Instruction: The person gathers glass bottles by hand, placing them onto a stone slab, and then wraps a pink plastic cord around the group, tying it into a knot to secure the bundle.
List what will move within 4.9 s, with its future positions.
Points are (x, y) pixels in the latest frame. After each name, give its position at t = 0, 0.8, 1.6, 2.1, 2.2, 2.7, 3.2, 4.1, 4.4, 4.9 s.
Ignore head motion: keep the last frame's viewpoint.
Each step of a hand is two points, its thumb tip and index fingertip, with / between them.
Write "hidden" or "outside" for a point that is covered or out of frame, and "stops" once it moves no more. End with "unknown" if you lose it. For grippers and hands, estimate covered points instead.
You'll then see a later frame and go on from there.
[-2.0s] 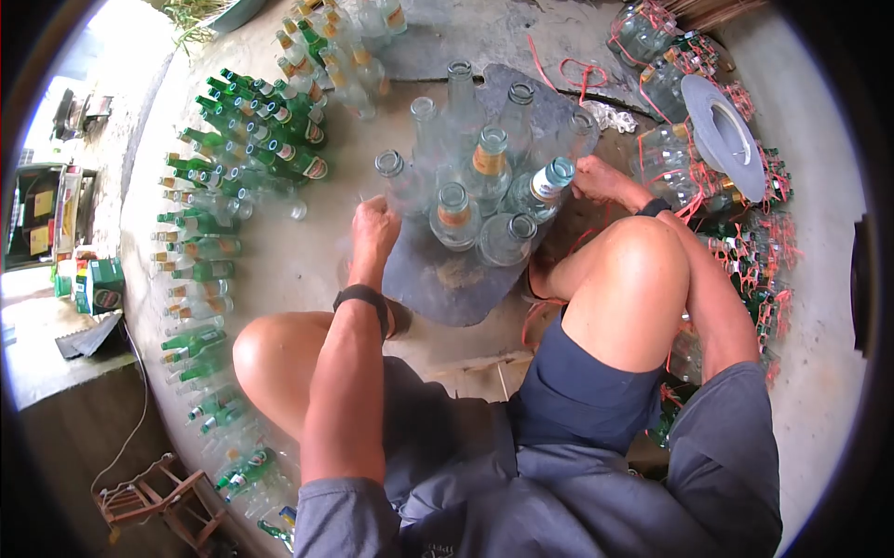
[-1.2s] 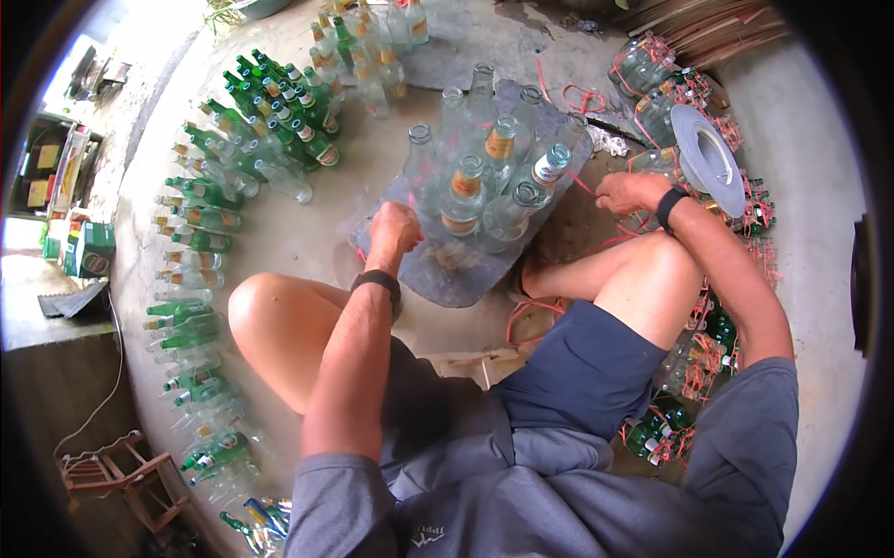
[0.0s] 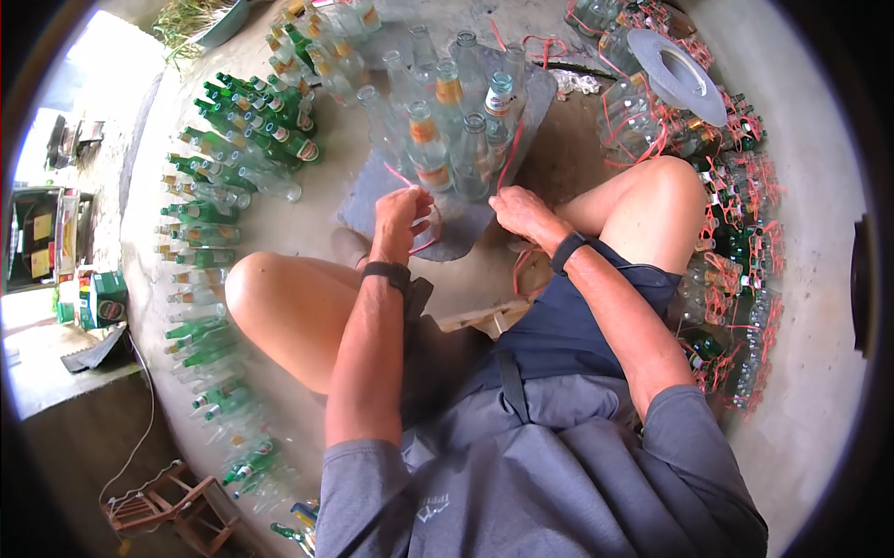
pink plastic cord: (503, 174) (490, 192) (481, 212) (470, 203) (472, 203) (472, 203) stops
left hand: (418, 189)/(427, 193) (440, 195)/(448, 201) (460, 197)/(470, 203) (465, 201)/(469, 207) (467, 200)/(470, 206) unknown
right hand: (491, 197)/(504, 208) (474, 215)/(487, 226) (470, 246)/(475, 248) (477, 230)/(481, 236) (476, 224)/(482, 224) (486, 214)/(496, 202) (481, 213)/(485, 226) (492, 191)/(492, 203) (486, 195)/(485, 203) (481, 202)/(474, 212)

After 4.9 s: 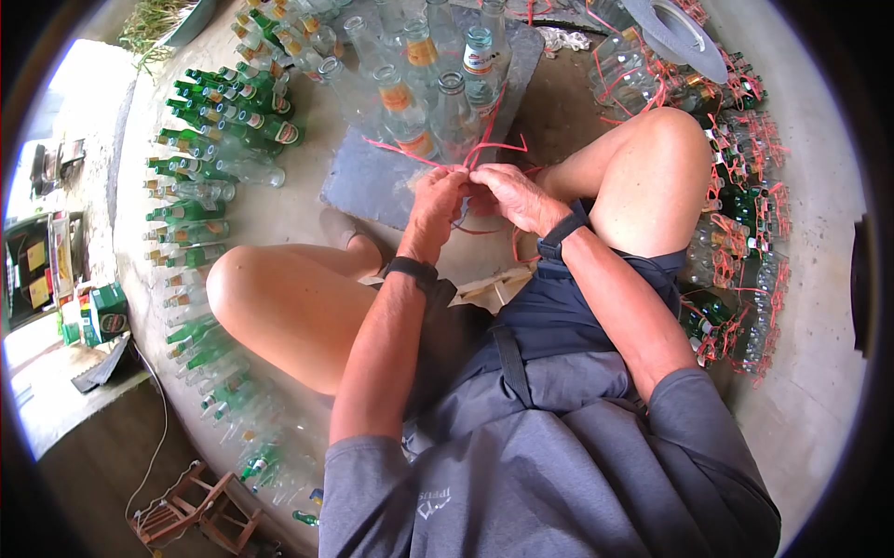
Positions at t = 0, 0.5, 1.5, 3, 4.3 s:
right hand: (470, 169)/(463, 181) (466, 174)/(460, 184) (471, 174)/(465, 171) (489, 160)/(488, 169) (478, 159)/(482, 164)

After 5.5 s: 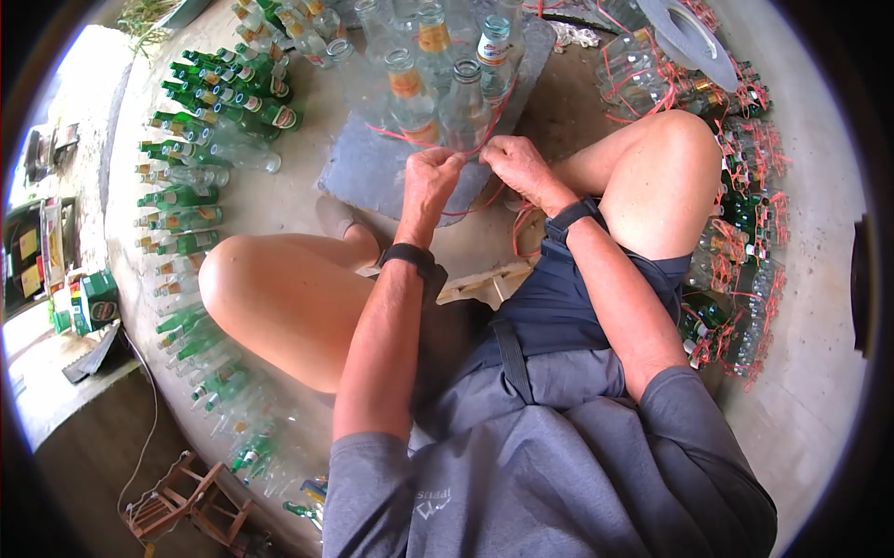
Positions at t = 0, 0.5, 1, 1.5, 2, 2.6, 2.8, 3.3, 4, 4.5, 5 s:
left hand: (462, 152)/(461, 163) (459, 155)/(456, 159) (458, 159)/(465, 172) (464, 166)/(474, 178) (460, 166)/(467, 174) (458, 163)/(454, 160) (464, 165)/(463, 159) (468, 160)/(469, 157) (468, 157)/(469, 164) (465, 157)/(455, 165) (463, 159)/(455, 160)
right hand: (484, 151)/(485, 161) (487, 151)/(487, 158) (478, 163)/(478, 171) (473, 158)/(471, 164) (473, 159)/(468, 167) (469, 163)/(463, 169) (471, 163)/(465, 169) (469, 160)/(463, 170) (473, 164)/(466, 174) (475, 163)/(474, 170) (476, 166)/(469, 167)

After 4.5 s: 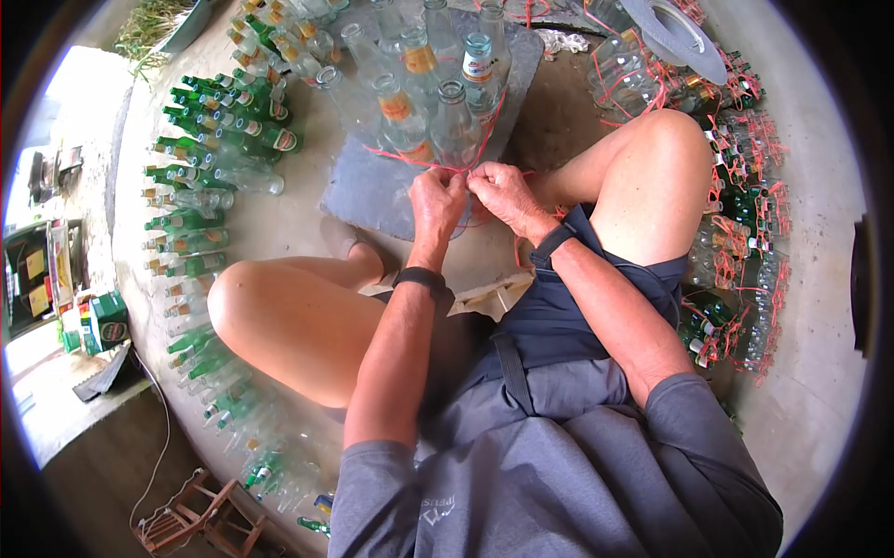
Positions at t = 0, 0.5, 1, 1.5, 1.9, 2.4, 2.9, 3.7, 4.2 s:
left hand: (460, 173)/(451, 181) (458, 175)/(451, 176) (458, 176)/(454, 181) (463, 175)/(463, 179) (454, 174)/(452, 182) (449, 174)/(451, 183) (446, 184)/(448, 184) (340, 141)/(343, 142) (336, 57)/(337, 43)
right hand: (470, 178)/(470, 185) (471, 181)/(465, 182) (468, 177)/(463, 180) (471, 174)/(464, 180) (482, 160)/(482, 168) (484, 156)/(483, 164) (509, 145)/(505, 149) (505, 42)/(507, 32) (466, 68)/(473, 60)

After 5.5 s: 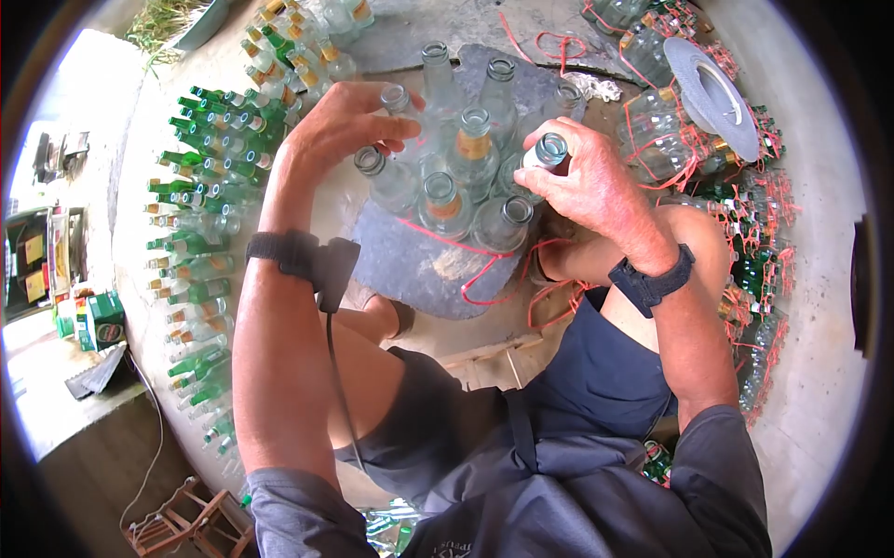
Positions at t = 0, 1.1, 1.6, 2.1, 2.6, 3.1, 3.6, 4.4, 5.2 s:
left hand: (419, 125)/(418, 114) (419, 121)/(417, 104) (353, 90)/(340, 84) (463, 215)/(453, 181) (468, 208)/(447, 188) (461, 217)/(442, 198) (456, 225)/(439, 203) (452, 233)/(435, 211) (447, 239)/(432, 216)
right hand: (525, 174)/(541, 157) (526, 165)/(549, 140) (520, 71)/(524, 35) (495, 98)/(510, 73) (494, 90)/(510, 72) (496, 76)/(512, 59) (502, 78)/(514, 60) (504, 73)/(518, 50) (508, 76)/(514, 50)

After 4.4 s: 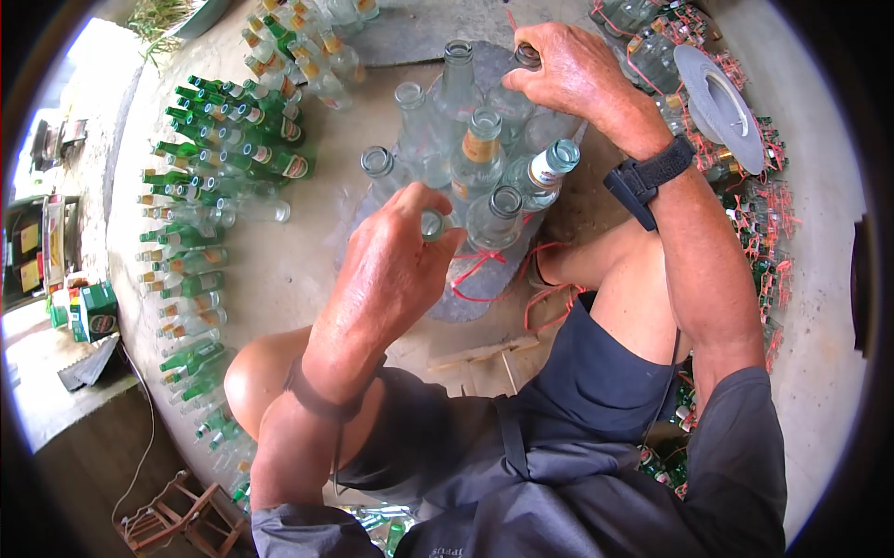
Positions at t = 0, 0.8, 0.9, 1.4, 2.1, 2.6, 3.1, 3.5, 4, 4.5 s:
bundle of clear glass bottles: (472, 160) (470, 161) (470, 162) (467, 162) (465, 163) (455, 167) (456, 165) (457, 167) (457, 162) (466, 166)
left hand: (456, 240)/(438, 217) (450, 246)/(435, 221) (449, 246)/(435, 220) (450, 246)/(434, 217) (452, 246)/(438, 217) (451, 238)/(437, 208) (452, 237)/(434, 203) (446, 236)/(425, 198) (443, 233)/(430, 197) (412, 252)/(382, 193)
right hand: (515, 74)/(530, 50) (518, 77)/(526, 50) (510, 73)/(519, 45) (471, 55)/(502, 23) (461, 152)/(478, 119) (455, 163)/(465, 140) (448, 167)/(474, 142) (449, 167)/(470, 138) (445, 163)/(465, 136) (514, 18)/(535, 52)

